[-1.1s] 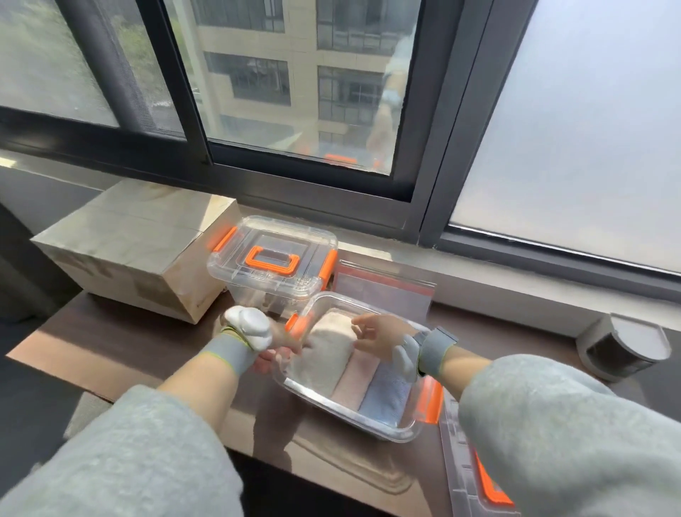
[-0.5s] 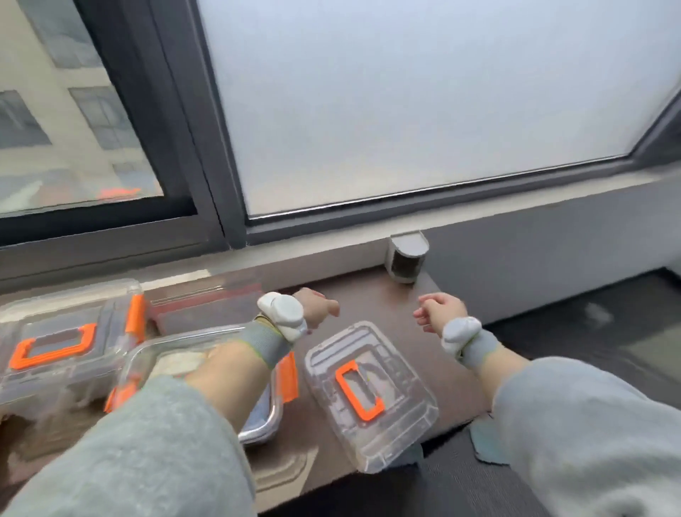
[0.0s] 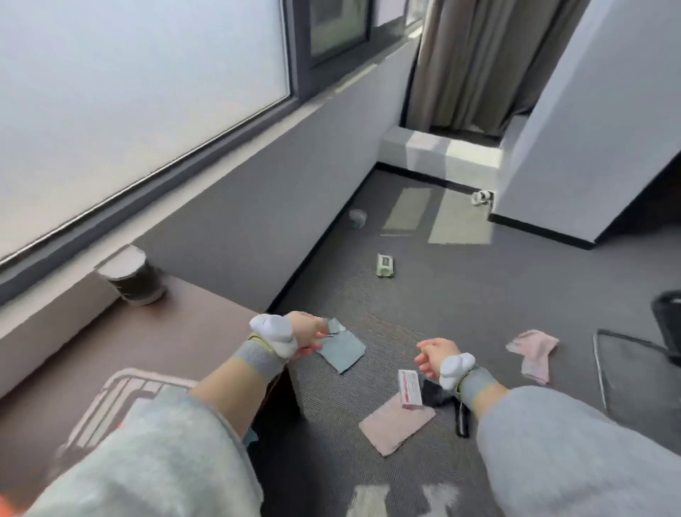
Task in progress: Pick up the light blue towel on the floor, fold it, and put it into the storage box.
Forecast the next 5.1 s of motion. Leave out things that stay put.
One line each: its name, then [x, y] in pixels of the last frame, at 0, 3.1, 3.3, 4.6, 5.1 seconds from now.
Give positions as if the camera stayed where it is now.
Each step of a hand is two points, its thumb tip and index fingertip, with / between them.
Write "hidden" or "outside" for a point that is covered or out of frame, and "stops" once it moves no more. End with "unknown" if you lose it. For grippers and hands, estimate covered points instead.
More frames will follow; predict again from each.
pink towel: [396, 423] [396, 423] [396, 423] [394, 424] [386, 404]
right hand: [425, 352]/[416, 353] [418, 381]/[418, 381] [412, 384]/[411, 385] [382, 405]/[377, 403] [382, 379]/[384, 379]

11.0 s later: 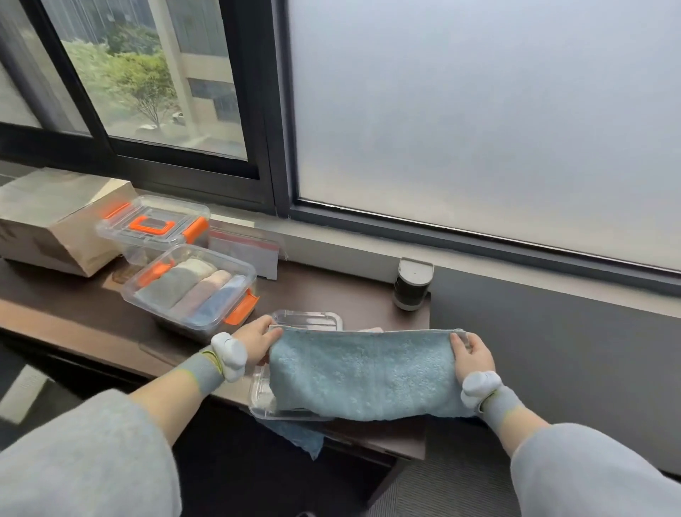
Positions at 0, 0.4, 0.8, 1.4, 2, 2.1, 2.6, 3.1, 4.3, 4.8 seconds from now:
light blue towel: [367, 373] [363, 371] [365, 377] [370, 376] [331, 319] [307, 312] [190, 246] [221, 285] [151, 255] [178, 267]
left hand: [281, 329]/[277, 338] [295, 334]/[287, 359] [308, 367]/[290, 378] [290, 398]/[284, 401] [212, 323]/[205, 345] [184, 304]/[169, 323] [108, 224]/[102, 213] [177, 272]/[185, 262] [128, 230]/[173, 253] [178, 280]/[183, 277]
right hand: [452, 335]/[447, 343] [427, 345]/[448, 355] [427, 363]/[452, 383] [423, 351]/[420, 354] [379, 291]/[381, 293] [356, 290]/[357, 291] [290, 261]/[293, 265] [293, 288]/[300, 293] [176, 224]/[182, 229] [215, 262]/[228, 251]

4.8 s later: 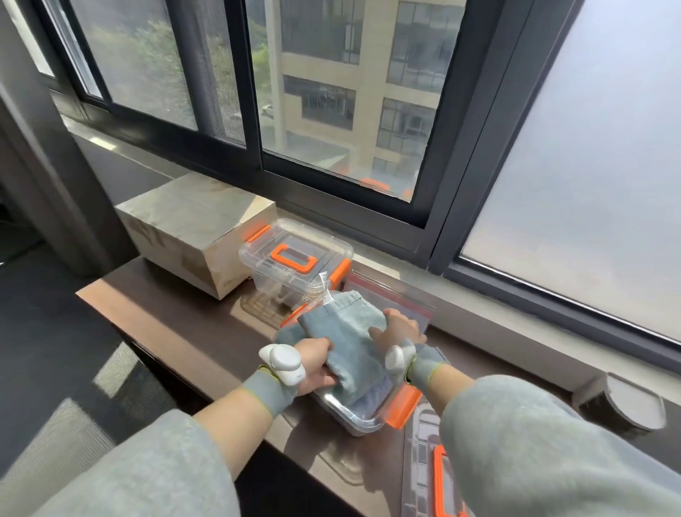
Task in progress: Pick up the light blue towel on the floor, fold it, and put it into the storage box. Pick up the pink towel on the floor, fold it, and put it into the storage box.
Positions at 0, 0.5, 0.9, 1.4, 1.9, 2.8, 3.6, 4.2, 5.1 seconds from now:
light blue towel: [346, 339] [358, 360] [356, 367] [349, 351] [355, 347] [351, 380] [382, 382] stops
pink towel: outside outside outside outside outside outside outside outside [525, 383]
open clear storage box with orange latches: [351, 378] [351, 378] [351, 378] [351, 378] [357, 363] [354, 388] [373, 386] stops
left hand: [336, 348]/[343, 347] [351, 380]/[358, 397] [348, 377]/[333, 382] [361, 408]/[357, 385] [359, 400]/[360, 374] [321, 346]/[319, 324] [443, 336]/[448, 332] [575, 512]/[549, 497] [534, 348]/[548, 359]
right hand: [370, 327]/[381, 312] [397, 330]/[401, 335] [397, 335]/[400, 328] [402, 368]/[403, 372] [407, 395]/[408, 396] [367, 349]/[360, 329] [506, 387]/[518, 372] outside [596, 359]/[572, 358]

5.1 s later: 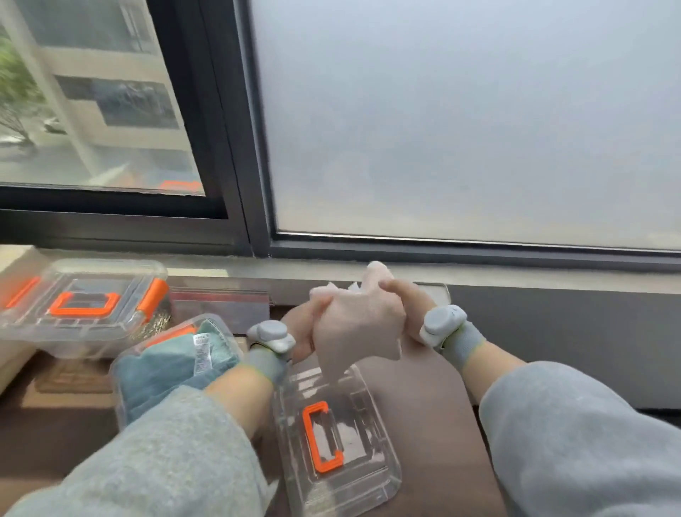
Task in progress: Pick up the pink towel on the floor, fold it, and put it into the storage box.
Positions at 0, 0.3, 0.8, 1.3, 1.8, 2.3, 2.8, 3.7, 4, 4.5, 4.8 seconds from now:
pink towel: [359, 322] [286, 282] [171, 321] [140, 358] [151, 363] [171, 368] [158, 375] [182, 390] [183, 394] [178, 404] [175, 399]
left hand: [336, 295]/[349, 299] [252, 250]/[263, 236] [88, 279]/[99, 274] [92, 325]/[91, 283] [64, 339]/[59, 329] [109, 368]/[129, 354] [107, 382]/[108, 355] [148, 386]/[166, 380] [154, 406]/[152, 378] [120, 442]/[145, 414] [161, 415]/[151, 391]
right hand: [375, 284]/[363, 290] [315, 249]/[305, 239] [199, 244]/[189, 239] [169, 308]/[174, 287] [178, 296]/[166, 283] [196, 309]/[185, 303] [193, 348]/[176, 335] [215, 355]/[191, 350] [207, 366]/[198, 358] [219, 383]/[200, 365] [210, 384]/[192, 372]

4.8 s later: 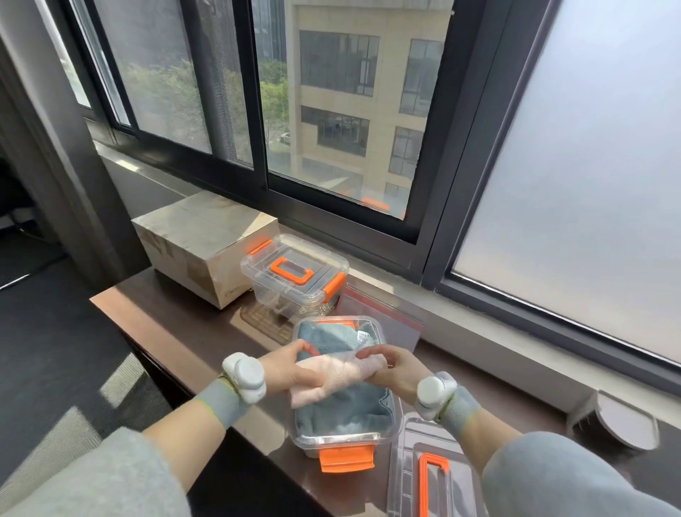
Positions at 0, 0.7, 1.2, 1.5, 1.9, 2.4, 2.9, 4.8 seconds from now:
pink towel: [336, 375] [341, 337] [336, 336] [337, 341] [338, 334] [336, 341] [339, 334] hidden
left hand: [324, 382]/[320, 359] [324, 339]/[329, 316] [311, 342]/[326, 329] [313, 339]/[327, 331] [332, 323]/[330, 321] [308, 348]/[329, 332] [295, 333]/[294, 311] unknown
right hand: [363, 378]/[356, 360] [366, 344]/[356, 335] [369, 346]/[352, 332] [353, 334]/[343, 331] [355, 336]/[349, 330] [353, 341]/[347, 336] [383, 331]/[377, 311] unknown

